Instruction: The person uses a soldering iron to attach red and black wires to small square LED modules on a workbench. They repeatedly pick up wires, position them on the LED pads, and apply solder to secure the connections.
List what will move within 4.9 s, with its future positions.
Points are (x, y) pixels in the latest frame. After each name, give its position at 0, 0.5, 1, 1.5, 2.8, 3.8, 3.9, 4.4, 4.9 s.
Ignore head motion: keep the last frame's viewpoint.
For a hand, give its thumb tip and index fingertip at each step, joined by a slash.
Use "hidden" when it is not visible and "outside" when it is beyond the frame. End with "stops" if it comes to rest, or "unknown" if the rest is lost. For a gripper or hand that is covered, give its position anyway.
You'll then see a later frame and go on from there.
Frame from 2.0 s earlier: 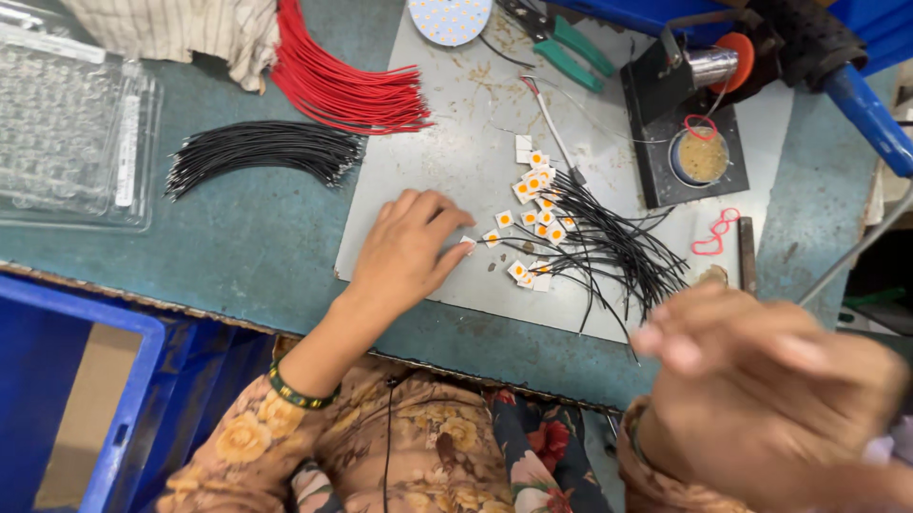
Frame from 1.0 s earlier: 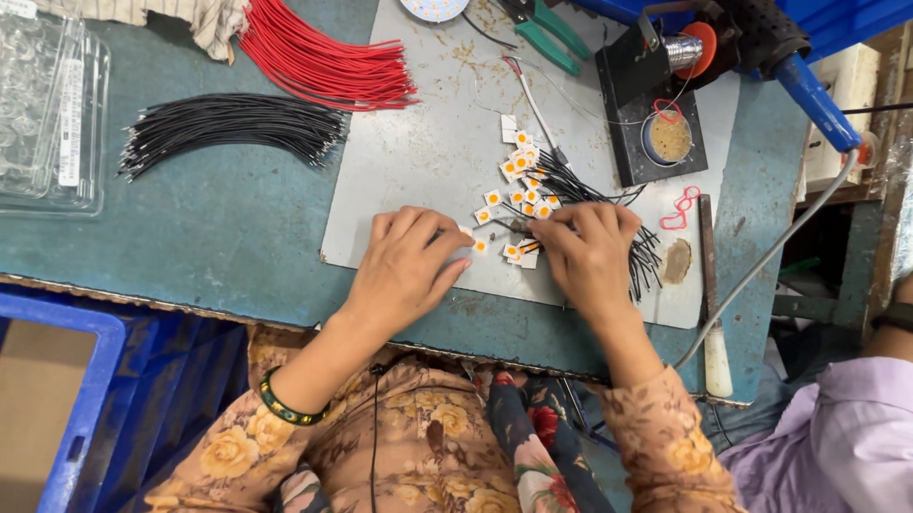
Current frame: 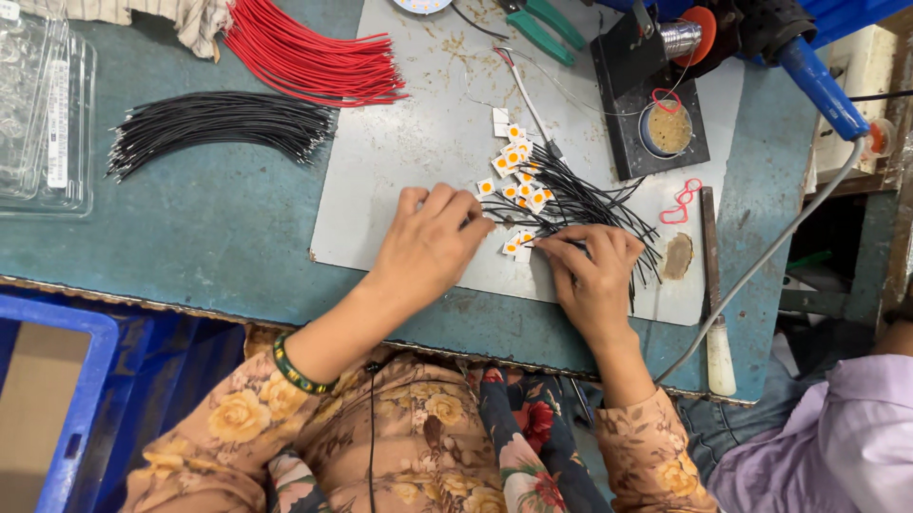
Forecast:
left hand: (476, 236)/(488, 226) (480, 252)/(487, 239) (427, 262)/(440, 251) (497, 243)/(502, 233) (474, 262)/(477, 255) (460, 261)/(465, 247) (459, 262)/(464, 248) (452, 250)/(462, 244) (423, 240)/(421, 222)
right hand: (551, 253)/(542, 243) (547, 248)/(549, 238) (560, 244)/(563, 234) (555, 241)/(544, 227) (736, 218)/(724, 214) (537, 242)/(525, 234) (543, 242)/(526, 235) (528, 271)/(507, 257) (529, 275)/(506, 263)

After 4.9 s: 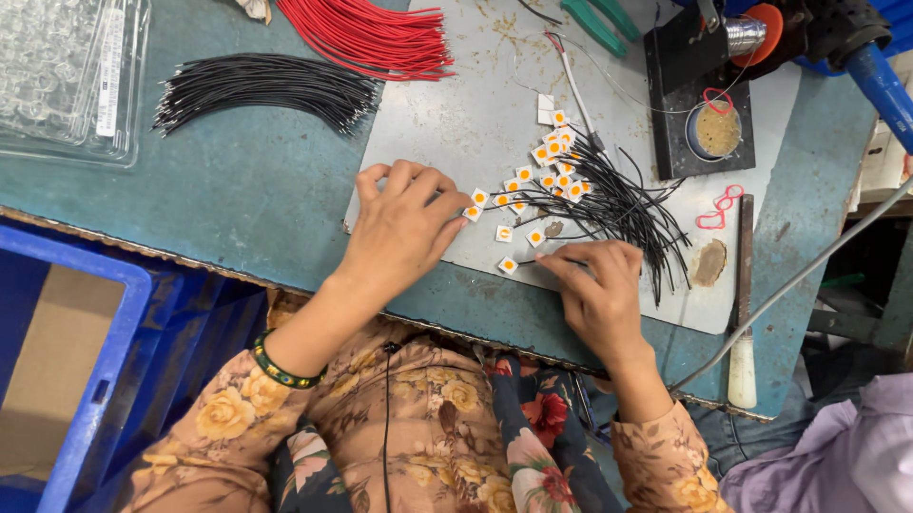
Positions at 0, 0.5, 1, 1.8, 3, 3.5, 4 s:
small bunch of red wires: hidden hidden hidden (367, 34) outside (388, 151) (359, 183)
LED module with black wire: (472, 212) (489, 242) stops
left hand: (460, 224)/(461, 206) (474, 225)/(489, 214) (485, 208)/(501, 192) (387, 55)/(384, 12) outside (452, 190)/(452, 174) (422, 204)/(428, 186)
right hand: (562, 270)/(542, 256) (558, 237)/(539, 216) (604, 485)/(601, 505) (593, 322)/(584, 312) (605, 309)/(608, 291) (616, 288)/(618, 269) (755, 217)/(759, 186)

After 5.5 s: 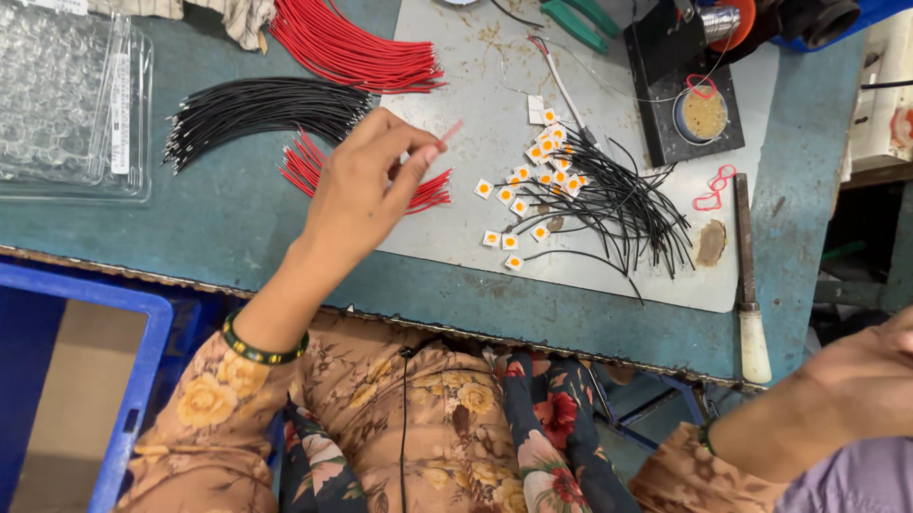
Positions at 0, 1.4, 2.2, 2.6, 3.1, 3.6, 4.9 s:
blue soldering iron: hidden (655, 333) (596, 338) (590, 335) (586, 335) (570, 338) (580, 331)
single red wire: (414, 154) (415, 276) stops
left hand: (429, 155)/(434, 149) (483, 285)/(479, 279) (479, 286)/(476, 279) (479, 284)/(473, 282) (479, 287)/(473, 282) (476, 287)/(475, 281) (468, 285)/(476, 280)

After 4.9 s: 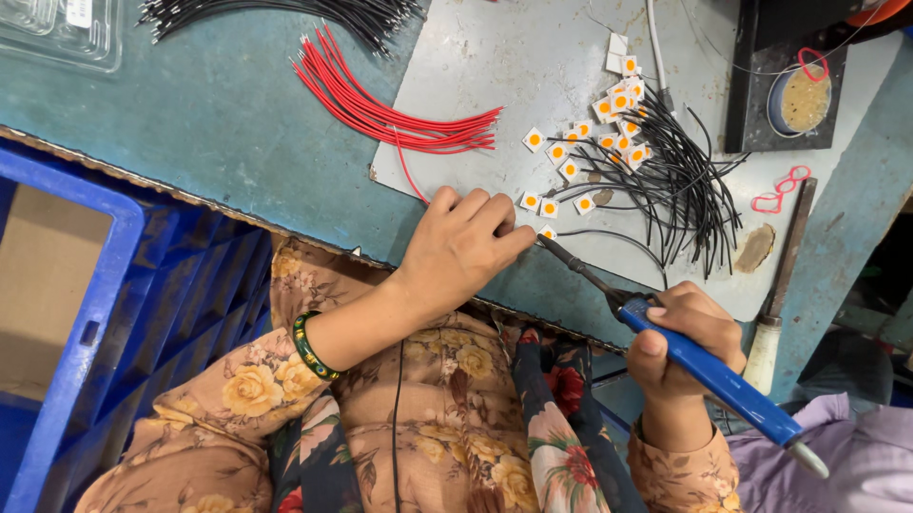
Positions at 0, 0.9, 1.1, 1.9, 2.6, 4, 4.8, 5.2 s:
blue soldering iron: (660, 329) (745, 336) (752, 325) (765, 332) (742, 335) (673, 308) (669, 303) (703, 319)
single red wire: hidden hidden hidden (409, 114) (453, 215) stops
left hand: (510, 241)/(521, 238) (510, 241)/(513, 239) (515, 246)/(516, 239) (457, 120)/(448, 111) (522, 232)/(525, 223) stops
right hand: (643, 338)/(673, 309) (775, 358)/(790, 330) (790, 344)/(799, 321) (809, 354)/(810, 330) (769, 360)/(781, 324) (658, 320)/(688, 285) (654, 310)/(678, 283) (697, 333)/(726, 302)

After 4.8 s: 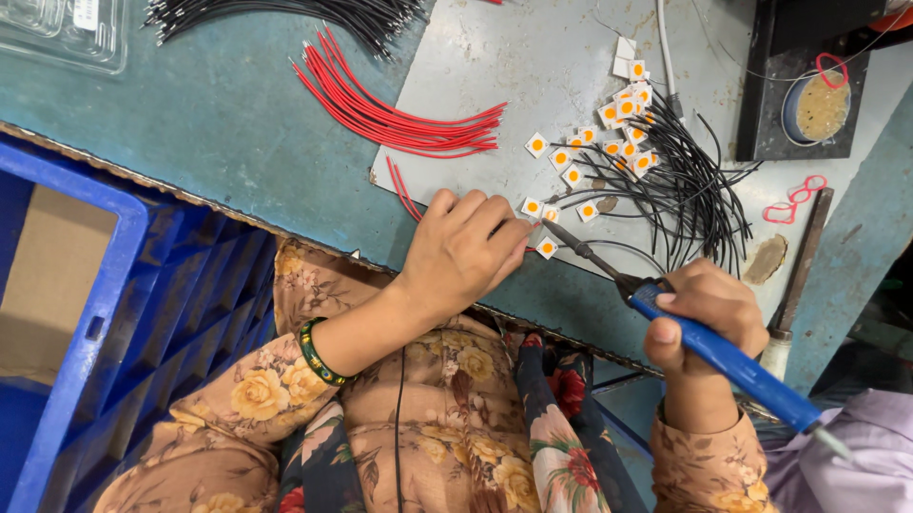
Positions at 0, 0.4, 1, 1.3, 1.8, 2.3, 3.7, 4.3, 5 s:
blue soldering iron: (671, 315) (704, 332) (670, 318) (676, 301) (671, 305) (697, 320) (720, 321) (752, 331) (767, 334)
single red wire: (451, 224) (451, 224) (452, 224) (451, 224) (451, 225) (451, 224) (450, 223) (465, 241) (465, 241)
left hand: (521, 244)/(526, 230) (523, 241)/(528, 226) (523, 239)/(526, 227) (523, 240)/(525, 227) (523, 238)/(524, 228) (524, 237)/(524, 227) (521, 237)/(524, 225) (505, 222)/(503, 207) (462, 135)/(454, 127)
right hand: (655, 322)/(680, 294) (698, 346)/(728, 315) (656, 332)/(691, 299) (676, 317)/(701, 285) (668, 318)/(696, 287) (693, 339)/(726, 306) (726, 351)/(755, 309) (786, 349)/(795, 319) (816, 355)/(809, 322)

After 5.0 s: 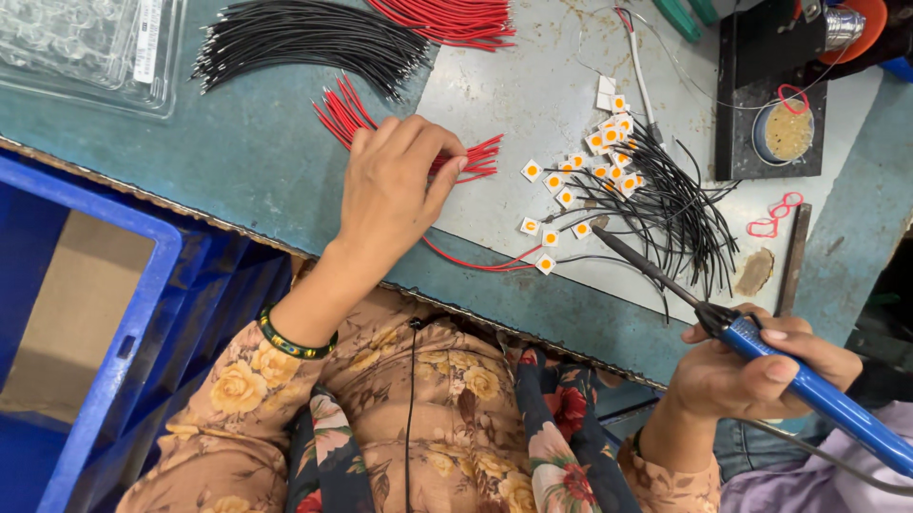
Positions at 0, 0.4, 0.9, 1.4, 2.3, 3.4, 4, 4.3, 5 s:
blue soldering iron: (753, 343) (730, 336) (684, 315) (667, 307) (676, 310) (647, 309) (647, 309) (642, 306) (696, 323)
single red wire: (421, 160) (432, 222) stops
left hand: (463, 166)/(456, 159) (509, 242)/(509, 234) (510, 245)/(506, 237) (509, 243)/(506, 238) (508, 243)/(504, 239) stops
right hand: (796, 360)/(794, 332) (762, 355)/(770, 326) (699, 327)/(712, 297) (680, 315)/(691, 288) (687, 321)/(702, 291) (640, 321)/(666, 291) (640, 321)/(669, 293) (633, 321)/(664, 291) (706, 347)/(734, 314)

